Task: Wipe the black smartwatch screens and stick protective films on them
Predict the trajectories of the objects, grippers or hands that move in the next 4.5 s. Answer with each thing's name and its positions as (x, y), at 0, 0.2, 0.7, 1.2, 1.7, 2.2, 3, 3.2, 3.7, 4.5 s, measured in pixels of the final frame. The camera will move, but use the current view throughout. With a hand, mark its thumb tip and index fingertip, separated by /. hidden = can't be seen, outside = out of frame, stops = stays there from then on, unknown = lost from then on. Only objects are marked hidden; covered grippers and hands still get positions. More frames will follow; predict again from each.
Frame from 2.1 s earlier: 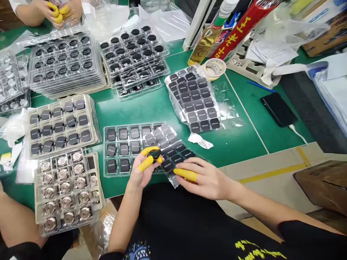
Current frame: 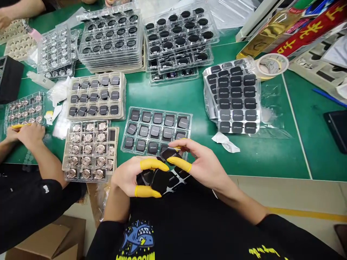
sheet of black protective films: (170, 176) (173, 176) (173, 171) (175, 174) (175, 174) (174, 172) (174, 171) (175, 171) (175, 174) (169, 174)
left hand: (160, 201)/(169, 174) (166, 200)/(172, 173) (168, 198)/(175, 172) (169, 200)/(174, 174) (168, 197)/(173, 173) (167, 196)/(172, 171) (167, 191)/(173, 172) (168, 192)/(173, 171) (167, 193)/(174, 173) (159, 195)/(165, 169)
right hand: (167, 157)/(167, 148) (164, 156)/(171, 154) (170, 152)/(168, 142) (169, 154)/(170, 157) (167, 156)/(169, 159) (170, 159)/(175, 139) (173, 154)/(176, 135) (172, 155)/(175, 140) (172, 154)/(171, 142) (170, 156)/(165, 161)

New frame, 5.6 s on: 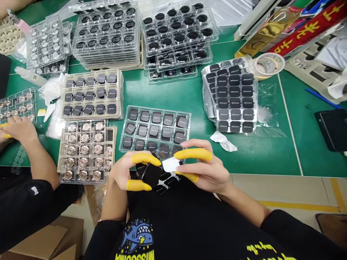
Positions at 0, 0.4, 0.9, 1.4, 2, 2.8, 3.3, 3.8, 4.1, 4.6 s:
black smartwatch body: (152, 175) (156, 156) (156, 153) (154, 153) (154, 152) (155, 153) (155, 153) (154, 152) (156, 156) (155, 152)
sheet of black protective films: (165, 181) (170, 157) (167, 164) (166, 165) (165, 165) (166, 166) (166, 166) (163, 169) (167, 172) (164, 170)
single black protective film: (171, 165) (183, 154) (157, 156) (152, 154) (152, 153) stops
left hand: (152, 194)/(161, 167) (158, 170)/(158, 146) (159, 167)/(156, 143) (158, 167)/(154, 143) (158, 168)/(154, 143) (158, 168)/(155, 143) (157, 167)/(155, 143) (156, 169)/(154, 143) (159, 173)/(160, 149) (158, 165)/(155, 141)
right hand: (178, 169)/(174, 173) (187, 157)/(188, 153) (162, 152)/(166, 152) (157, 152)/(161, 153) (156, 151)/(160, 151) (156, 150)/(160, 152) (156, 149)/(159, 151) (147, 162)/(153, 141) (144, 161)/(157, 154) (153, 148)/(155, 154)

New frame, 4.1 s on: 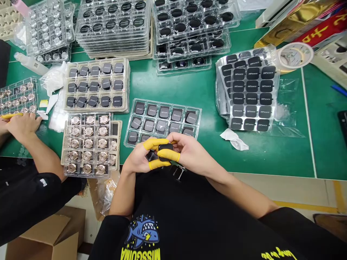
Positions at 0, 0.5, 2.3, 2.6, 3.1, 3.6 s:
black smartwatch body: (166, 152) (164, 148) (170, 146) (176, 147) (176, 112) hidden
sheet of black protective films: (176, 169) (173, 167) (135, 178) (131, 180) (117, 191) (115, 197)
single black protective film: (166, 150) (164, 148) (170, 146) (176, 147) (176, 112) hidden
clear tray of film-covered smartwatches: (163, 125) (163, 125) (163, 125) (162, 128) (153, 92) (91, 87)
left hand: (168, 170)/(169, 145) (166, 162)/(164, 136) (121, 175)/(116, 157) (114, 160)/(117, 157) (84, 202)/(86, 177) (88, 205)/(90, 181)
right hand: (154, 157)/(166, 150) (162, 143)/(164, 149) (172, 137)/(170, 139) (179, 137)/(176, 140) (174, 101)/(173, 105) (108, 95)/(105, 92)

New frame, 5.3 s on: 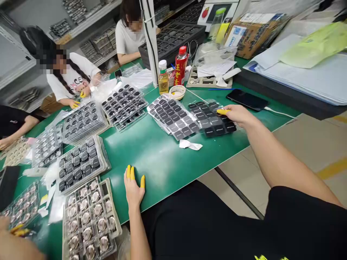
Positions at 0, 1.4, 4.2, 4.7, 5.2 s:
left hand: (141, 177)/(134, 167) (147, 186)/(143, 177) unknown
right hand: (216, 103)/(215, 104) (213, 185)/(192, 175) unknown

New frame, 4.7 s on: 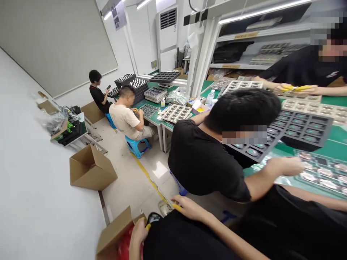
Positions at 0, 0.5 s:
right hand: (173, 209)/(168, 204) (147, 148)/(148, 149)

